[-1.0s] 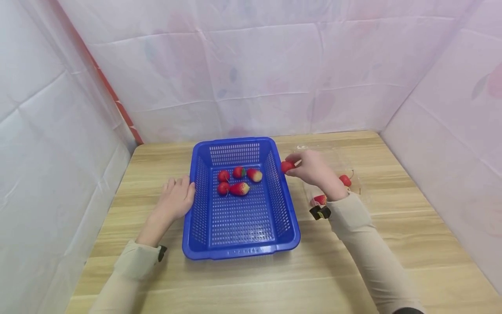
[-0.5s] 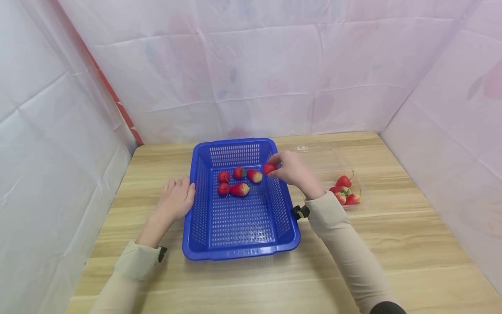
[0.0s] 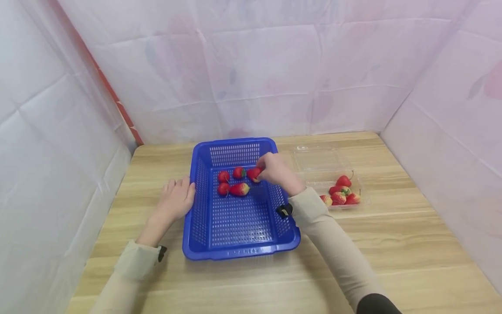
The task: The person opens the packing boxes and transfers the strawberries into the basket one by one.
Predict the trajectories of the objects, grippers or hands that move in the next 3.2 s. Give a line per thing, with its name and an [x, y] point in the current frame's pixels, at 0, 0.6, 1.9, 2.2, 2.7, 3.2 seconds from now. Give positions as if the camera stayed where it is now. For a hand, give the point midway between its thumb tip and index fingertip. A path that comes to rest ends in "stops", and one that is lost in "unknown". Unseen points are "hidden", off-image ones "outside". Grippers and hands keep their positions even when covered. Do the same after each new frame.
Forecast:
small red strawberry: [253, 174] [254, 186] stops
right hand: [264, 175] [265, 187] [263, 189] [264, 188] [263, 186] [266, 176]

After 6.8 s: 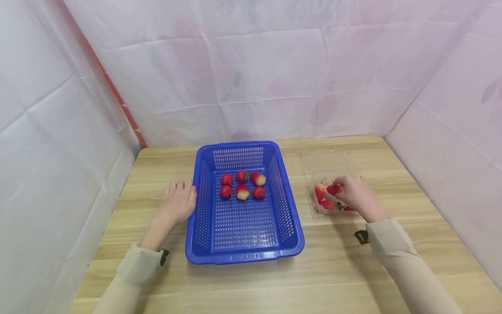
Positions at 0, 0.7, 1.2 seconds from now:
red strawberry with yellow end: [334, 189] [310, 175] [281, 170]
right hand: [344, 192] [322, 176] [289, 174]

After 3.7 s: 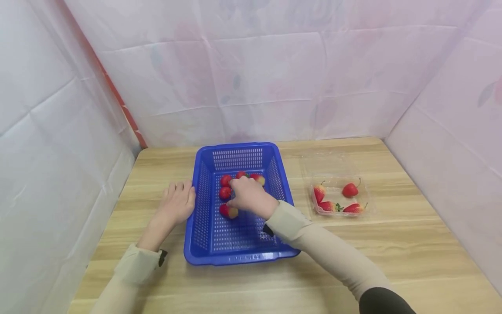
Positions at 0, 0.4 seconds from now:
right hand: [236, 201] [244, 193]

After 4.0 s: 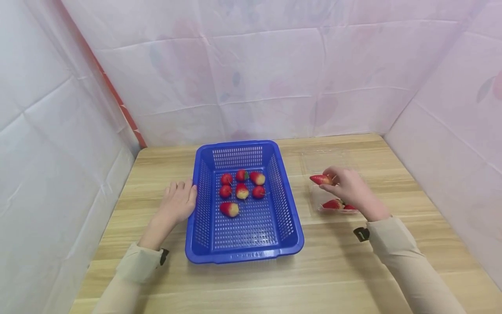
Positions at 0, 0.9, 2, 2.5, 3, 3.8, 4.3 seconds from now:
red strawberry with yellow end and stem: [321, 180] [278, 175] [246, 198] [247, 209] stops
right hand: [332, 183] [287, 179] [258, 201] [254, 212] [254, 209] [258, 200] [263, 186]

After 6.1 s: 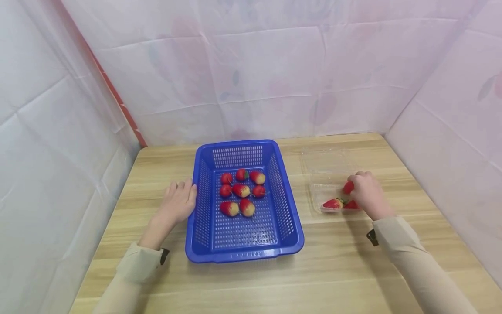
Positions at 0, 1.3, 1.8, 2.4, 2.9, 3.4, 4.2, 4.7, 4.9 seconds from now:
round red strawberry with stem: [349, 187] [337, 190] [333, 185] [322, 182] [308, 178] [291, 185] [264, 188] hidden hidden
right hand: [363, 188] [348, 193] [341, 190] [331, 187] [316, 184] [296, 192] [273, 195] [263, 196] [264, 198]

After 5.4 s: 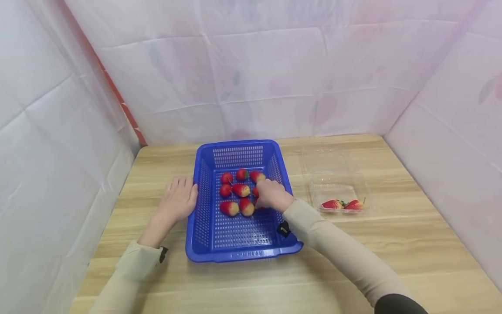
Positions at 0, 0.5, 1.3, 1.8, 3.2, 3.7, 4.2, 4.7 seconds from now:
long strawberry with green leaves: [332, 204] [332, 204] [332, 204] [332, 204] [328, 202] [326, 196] [325, 188] [316, 183]
right hand: [265, 205] [263, 206] [265, 197] [306, 179] [340, 206] [337, 198] [337, 192] [327, 188]

